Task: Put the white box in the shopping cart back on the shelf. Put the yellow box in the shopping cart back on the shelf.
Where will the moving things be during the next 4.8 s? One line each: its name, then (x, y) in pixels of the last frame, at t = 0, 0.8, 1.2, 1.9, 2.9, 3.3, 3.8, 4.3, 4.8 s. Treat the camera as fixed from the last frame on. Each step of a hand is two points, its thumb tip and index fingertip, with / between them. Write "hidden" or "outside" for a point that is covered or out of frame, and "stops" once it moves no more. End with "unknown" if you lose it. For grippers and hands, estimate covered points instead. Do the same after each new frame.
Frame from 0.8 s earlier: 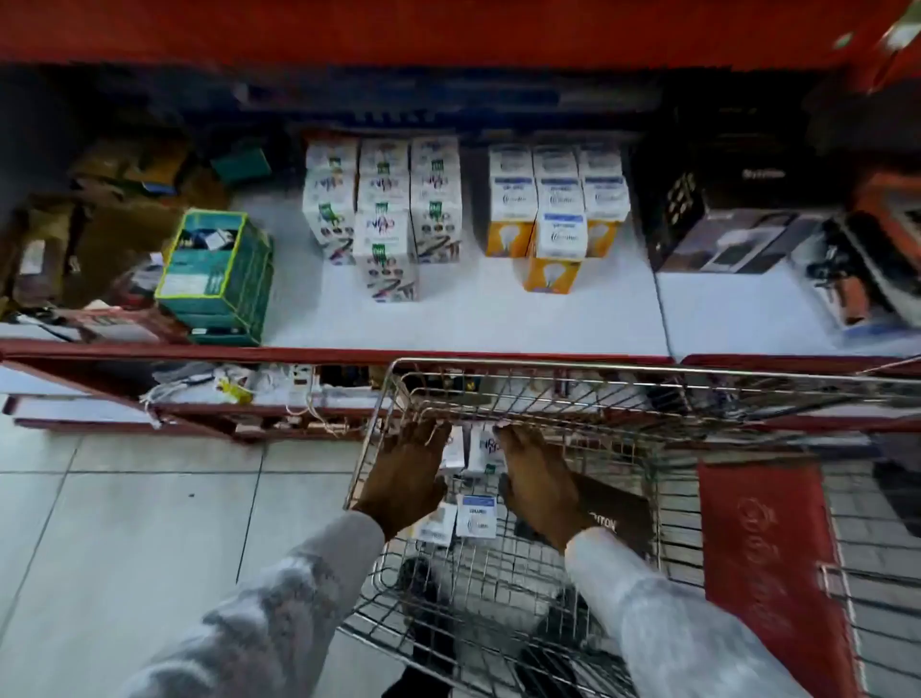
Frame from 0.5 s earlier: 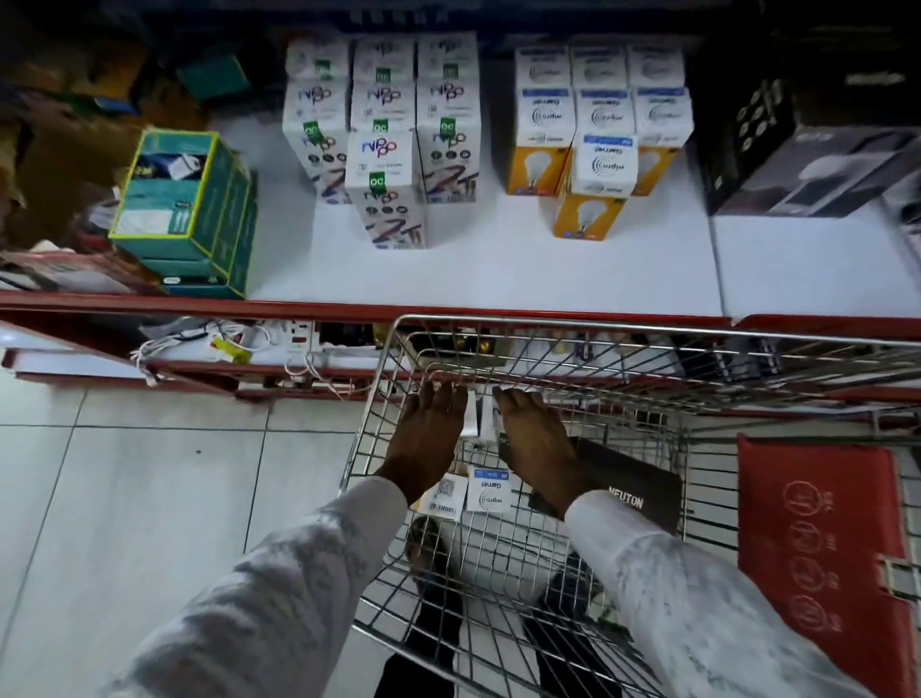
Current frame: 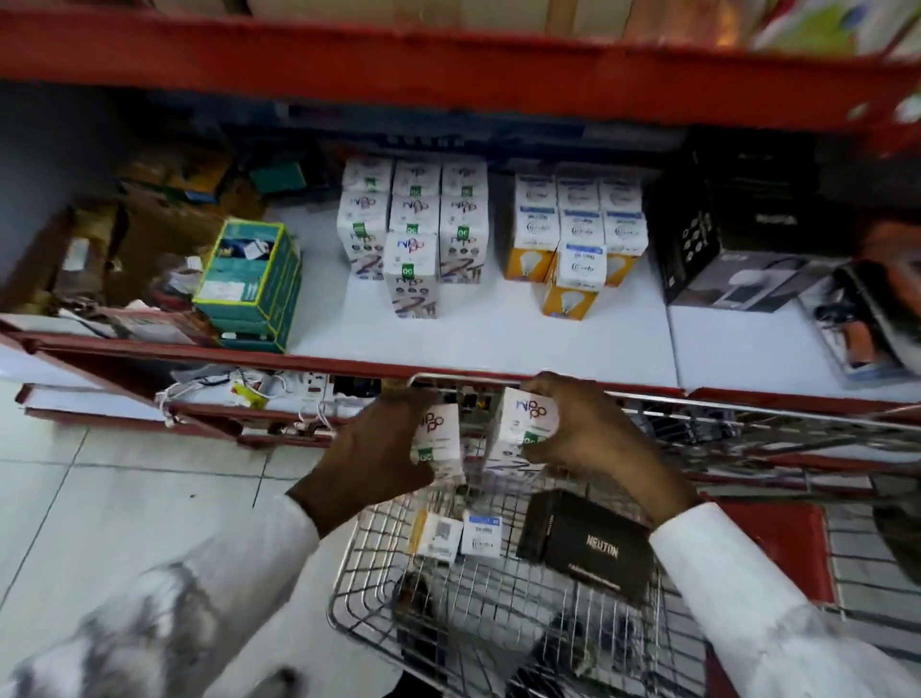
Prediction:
white Nippo bulb box: (437, 440) (355, 267) (369, 265) (360, 266) stops
white Nippo bulb box: (521, 429) (463, 268) stops
yellow bulb box with QR code: (436, 537) (436, 537) (436, 537) (436, 537) (472, 470) (542, 290) (543, 270) stops
yellow bulb box with blue-white top: (482, 535) (482, 535) (482, 535) (482, 535) (574, 453) (666, 313) (632, 279) stops
left hand: (433, 470)/(439, 397) (340, 295)/(347, 231) (353, 284)/(363, 227) (409, 452)/(422, 415) (469, 500)/(481, 440) (541, 320)/(540, 271) (538, 291)/(537, 247) (537, 302)/(527, 245) (581, 491)/(568, 445)
right hand: (525, 462)/(520, 395) (458, 300)/(464, 238) (452, 299)/(452, 238) (496, 403)/(491, 360) (573, 499)/(578, 434) (670, 348)/(674, 282) (643, 301)/(643, 252) (639, 308)/(637, 252) (678, 489)/(683, 446)

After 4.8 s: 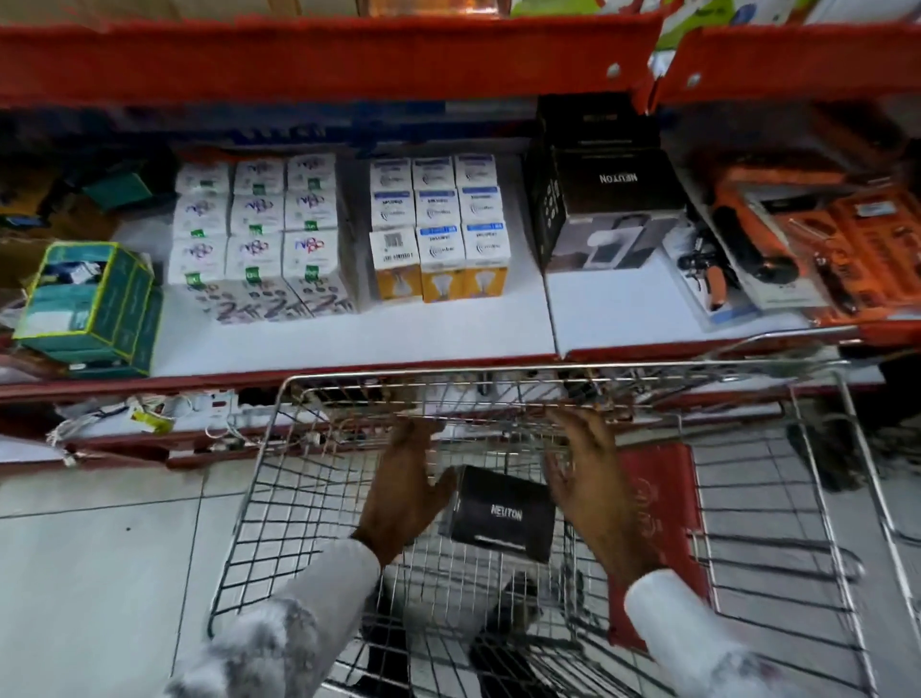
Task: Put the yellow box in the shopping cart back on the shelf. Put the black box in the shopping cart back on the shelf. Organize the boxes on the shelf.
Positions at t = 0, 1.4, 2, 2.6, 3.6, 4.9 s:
black Neuton box: (501, 514) (634, 263) (625, 269) (634, 267) stops
left hand: (457, 469)/(445, 426) (601, 268)/(592, 251) (597, 290)/(578, 260) (558, 282)/(530, 269) (403, 252)/(391, 278) (270, 298)/(282, 311)
right hand: (545, 453)/(549, 410) (735, 256)/(716, 253) (698, 273)/(695, 245) (736, 246)/(747, 208) (491, 245)/(504, 261) (425, 279)/(428, 273)

